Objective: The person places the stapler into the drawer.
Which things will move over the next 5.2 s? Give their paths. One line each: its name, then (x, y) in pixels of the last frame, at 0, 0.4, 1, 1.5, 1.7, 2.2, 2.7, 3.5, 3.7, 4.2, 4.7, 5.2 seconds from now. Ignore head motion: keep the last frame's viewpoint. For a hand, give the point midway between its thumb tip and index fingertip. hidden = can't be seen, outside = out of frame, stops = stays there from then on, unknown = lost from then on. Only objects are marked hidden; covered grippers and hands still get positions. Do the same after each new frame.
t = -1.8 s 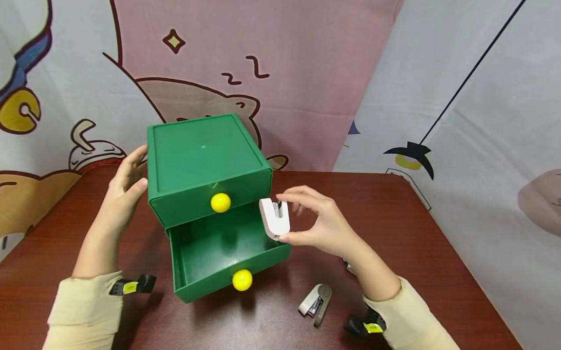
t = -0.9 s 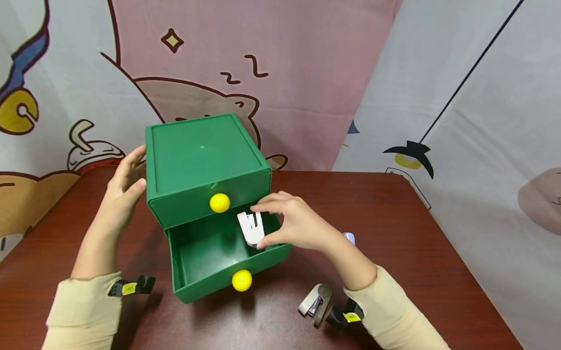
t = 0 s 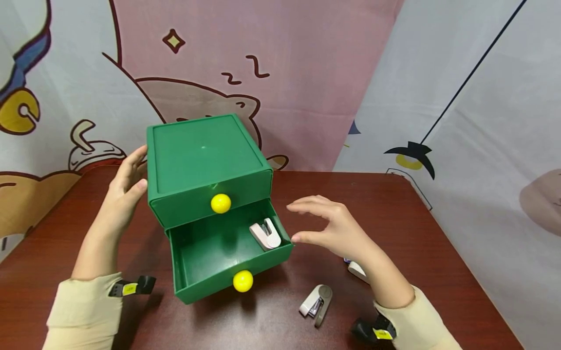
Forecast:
light blue mini stapler: (349, 246) (349, 246) (349, 246) (349, 248) (349, 248) (347, 244) (339, 233) (301, 222) (283, 222) (251, 228) (244, 235) (244, 243)
right hand: (296, 226) (328, 230) (350, 243) (352, 247) (351, 247) (349, 244) (341, 232) (303, 222) (285, 222) (252, 228) (246, 236) (245, 242)

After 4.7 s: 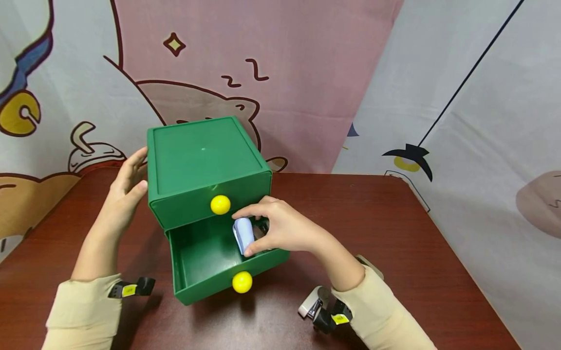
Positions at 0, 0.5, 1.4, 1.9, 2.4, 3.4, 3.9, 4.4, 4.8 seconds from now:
gray and white stapler: (312, 303) (312, 303) (312, 303) (312, 303) (312, 303) (316, 303) (316, 287) (307, 264) (282, 248)
right hand: (245, 237) (244, 243) (292, 238) (313, 272) (321, 296) (325, 304) (324, 288) (314, 266) (288, 252)

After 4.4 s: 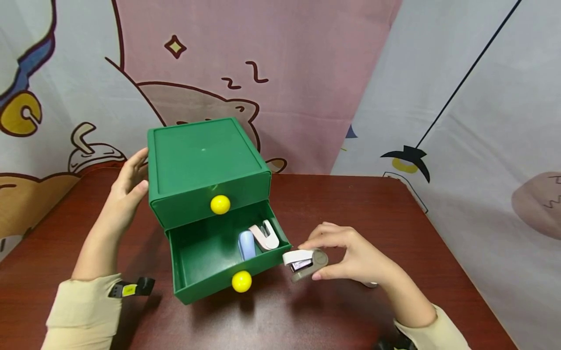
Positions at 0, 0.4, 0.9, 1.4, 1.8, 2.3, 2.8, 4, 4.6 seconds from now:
gray and white stapler: (306, 262) (281, 247) (245, 237) (228, 245) (221, 250) (220, 258) stops
green drawer with yellow knob: (232, 268) (232, 268) (232, 268) (232, 268) (232, 268) (232, 268) (232, 268) (232, 268) (223, 241)
right hand: (313, 265) (287, 251) (250, 242) (235, 247) (228, 251) (228, 248) (241, 252) (251, 285) (237, 251)

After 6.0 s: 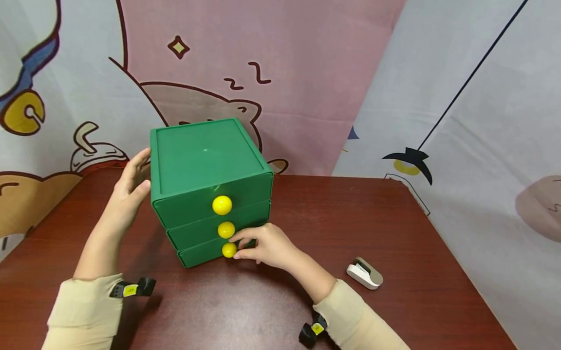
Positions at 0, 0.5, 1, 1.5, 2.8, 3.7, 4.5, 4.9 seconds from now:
green drawer with yellow knob: (222, 249) (222, 251) (229, 264) (234, 279) stops
right hand: (237, 251) (234, 255) (240, 274) (246, 296) (341, 263) (367, 273) (366, 274) (359, 265)

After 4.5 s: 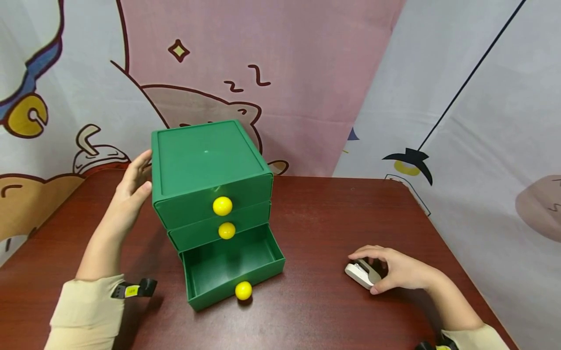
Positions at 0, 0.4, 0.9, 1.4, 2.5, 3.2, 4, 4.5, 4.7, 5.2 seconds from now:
gray and white stapler: (363, 275) (356, 266) (332, 257) (311, 250) (260, 244) stops
right hand: (367, 274) (359, 265) (336, 257) (313, 252) (262, 246) (259, 248) (261, 246) (261, 266) (260, 276) (251, 293)

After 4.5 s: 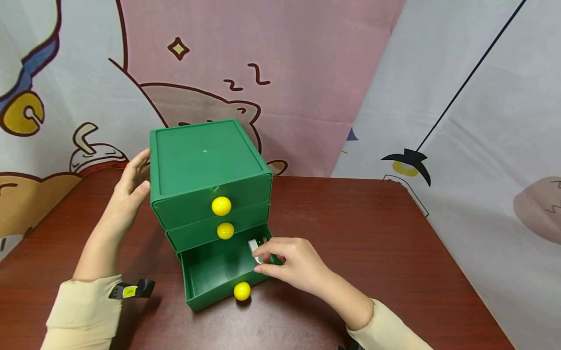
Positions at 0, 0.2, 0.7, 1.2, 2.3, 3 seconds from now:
green drawer with yellow knob: (234, 280) (234, 280) (234, 280) (234, 280) (225, 258) (222, 250)
right hand: (260, 266) (259, 276) (250, 294) (246, 297) (236, 265) (234, 253)

